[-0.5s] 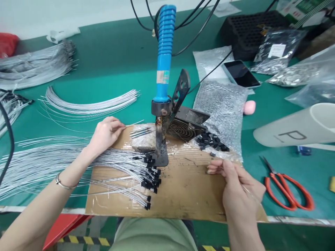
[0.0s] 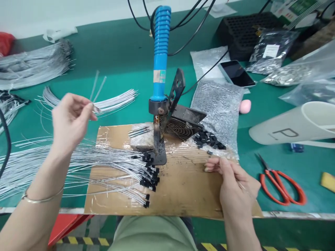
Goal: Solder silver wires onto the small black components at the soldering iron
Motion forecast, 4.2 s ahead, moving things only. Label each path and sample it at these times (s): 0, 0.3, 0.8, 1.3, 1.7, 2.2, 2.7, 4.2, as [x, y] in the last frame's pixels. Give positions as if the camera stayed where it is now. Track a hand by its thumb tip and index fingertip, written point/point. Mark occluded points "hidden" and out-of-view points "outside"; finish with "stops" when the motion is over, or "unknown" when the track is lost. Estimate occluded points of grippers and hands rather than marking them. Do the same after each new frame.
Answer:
pair of silver wires: [90, 105] [102, 131] [126, 181] [123, 182] [123, 181] [117, 154] [124, 165] [130, 169]
thin solder wire: [238, 183] [238, 176] [195, 196] [191, 195] [186, 200] [198, 169] [196, 167] [189, 179]
right hand: [220, 157]/[210, 161] [262, 170]/[219, 166] [167, 192]/[169, 198] [163, 185]/[169, 198] [161, 189]/[163, 199] [217, 165]/[185, 167] [210, 164]/[198, 182] [159, 167]/[158, 170]

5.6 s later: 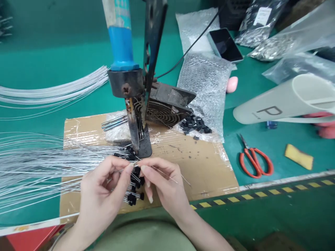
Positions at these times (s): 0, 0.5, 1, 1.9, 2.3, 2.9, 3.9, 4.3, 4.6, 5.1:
pair of silver wires: [105, 173] [108, 174] [108, 174] [108, 176] [108, 176] [108, 176] [111, 176] [106, 175] stops
thin solder wire: [170, 177] [169, 177] [168, 177] [168, 171] [167, 172] [170, 178] [176, 175] [219, 160] [218, 159] [197, 160]
small black component with metal face: [196, 137] [196, 137] [196, 137] [196, 137] [196, 137] [196, 137] [196, 137] [196, 136] [198, 134] [179, 147]
left hand: [129, 168]/[130, 171] [131, 171]/[134, 173] [131, 170]/[133, 173] [132, 171]/[135, 176] [132, 170]/[135, 175] [132, 172]/[134, 173] [131, 171]/[133, 173] [129, 170]/[130, 169] [129, 171]/[130, 170] [128, 170]/[129, 173]
right hand: [142, 167]/[137, 167] [141, 168]/[139, 171] [141, 168]/[140, 172] [143, 169]/[144, 173] [143, 169]/[140, 172] [144, 168]/[140, 171] [145, 167]/[140, 171] [195, 137]/[198, 137] [198, 135]/[196, 138] [178, 148]/[179, 148]

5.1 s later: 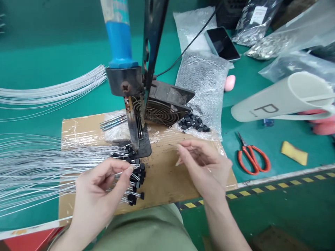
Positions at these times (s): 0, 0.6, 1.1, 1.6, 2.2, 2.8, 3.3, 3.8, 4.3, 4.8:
pair of silver wires: [105, 177] [107, 179] [108, 178] [107, 173] [108, 166] [109, 161] stops
thin solder wire: [196, 159] [169, 184] [168, 183] [161, 165] [166, 182] [167, 174] stops
small black component with metal face: [179, 146] [134, 168] [136, 167] [134, 162] [134, 156] stops
left hand: [128, 170]/[128, 173] [129, 173]/[132, 175] [131, 172]/[134, 175] [130, 166]/[131, 171] [130, 161]/[132, 164] [131, 155]/[131, 159] [131, 155]/[132, 159] [131, 154]/[133, 158] [131, 155]/[132, 159] [130, 156]/[131, 160]
right hand: [178, 147]/[179, 147] [140, 167]/[133, 164] [141, 169]/[132, 165] [165, 164]/[159, 157] [150, 170]/[156, 178] [151, 164]/[157, 174] [152, 163]/[158, 174] [151, 164]/[157, 174] [151, 163]/[156, 172] [149, 163]/[155, 172]

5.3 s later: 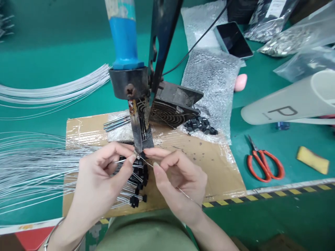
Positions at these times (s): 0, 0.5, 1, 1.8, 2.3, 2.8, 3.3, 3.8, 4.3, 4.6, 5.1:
thin solder wire: [170, 180] [170, 182] [170, 183] [168, 186] stops
right hand: [153, 168]/[159, 177] [151, 168]/[157, 178] [151, 168]/[157, 177] [150, 168]/[153, 177] [150, 169]/[153, 177] [149, 168]/[152, 177] [149, 168]/[150, 176] [148, 168]/[150, 174] stops

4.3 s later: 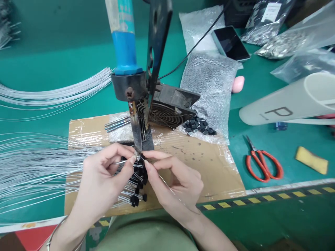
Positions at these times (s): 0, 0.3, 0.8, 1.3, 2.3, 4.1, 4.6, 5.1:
pair of silver wires: [110, 165] [110, 164] [110, 164] [111, 164] [99, 165] [72, 197] [87, 199] [105, 190]
thin solder wire: [167, 186] [168, 185] [167, 185] [168, 185] [216, 167] [178, 207] [180, 206] [173, 188]
small black component with metal face: [138, 158] [138, 157] [138, 157] [138, 157] [123, 164] [79, 207] [90, 206] [140, 202]
left hand: [134, 160]/[135, 163] [135, 158]/[135, 161] [135, 158]/[135, 162] [135, 158]/[135, 161] [114, 166]/[116, 165] [82, 193]/[79, 198] [93, 196]/[93, 202] [137, 189]/[138, 195]
right hand: [148, 167]/[149, 173] [147, 166]/[147, 171] [148, 166]/[148, 171] [148, 166]/[148, 172] [198, 142]/[199, 149] [143, 202]/[148, 209] [143, 205]/[152, 214] [164, 182]/[148, 194]

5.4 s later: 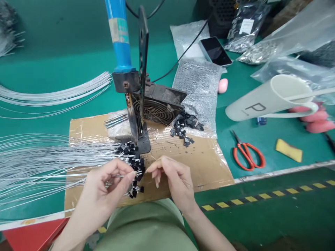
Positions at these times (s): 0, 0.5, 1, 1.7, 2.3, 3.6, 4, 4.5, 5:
thin solder wire: [160, 162] [168, 175] [168, 172] [167, 173] [165, 173] [167, 174] [167, 175] [218, 163] [215, 168]
left hand: [134, 171]/[132, 180] [135, 169]/[133, 177] [135, 171]/[133, 179] [135, 169]/[135, 176] [134, 167]/[134, 173] [134, 169]/[134, 174] [134, 168]/[134, 172] [129, 166]/[131, 169] [131, 166]/[132, 170]
right hand: [163, 159]/[147, 172] [140, 172]/[138, 171] [141, 172]/[141, 175] [143, 169]/[142, 173] [143, 168]/[140, 169] [144, 167]/[143, 172] [144, 167]/[139, 169] [194, 141]/[193, 140] [189, 145]/[189, 144]

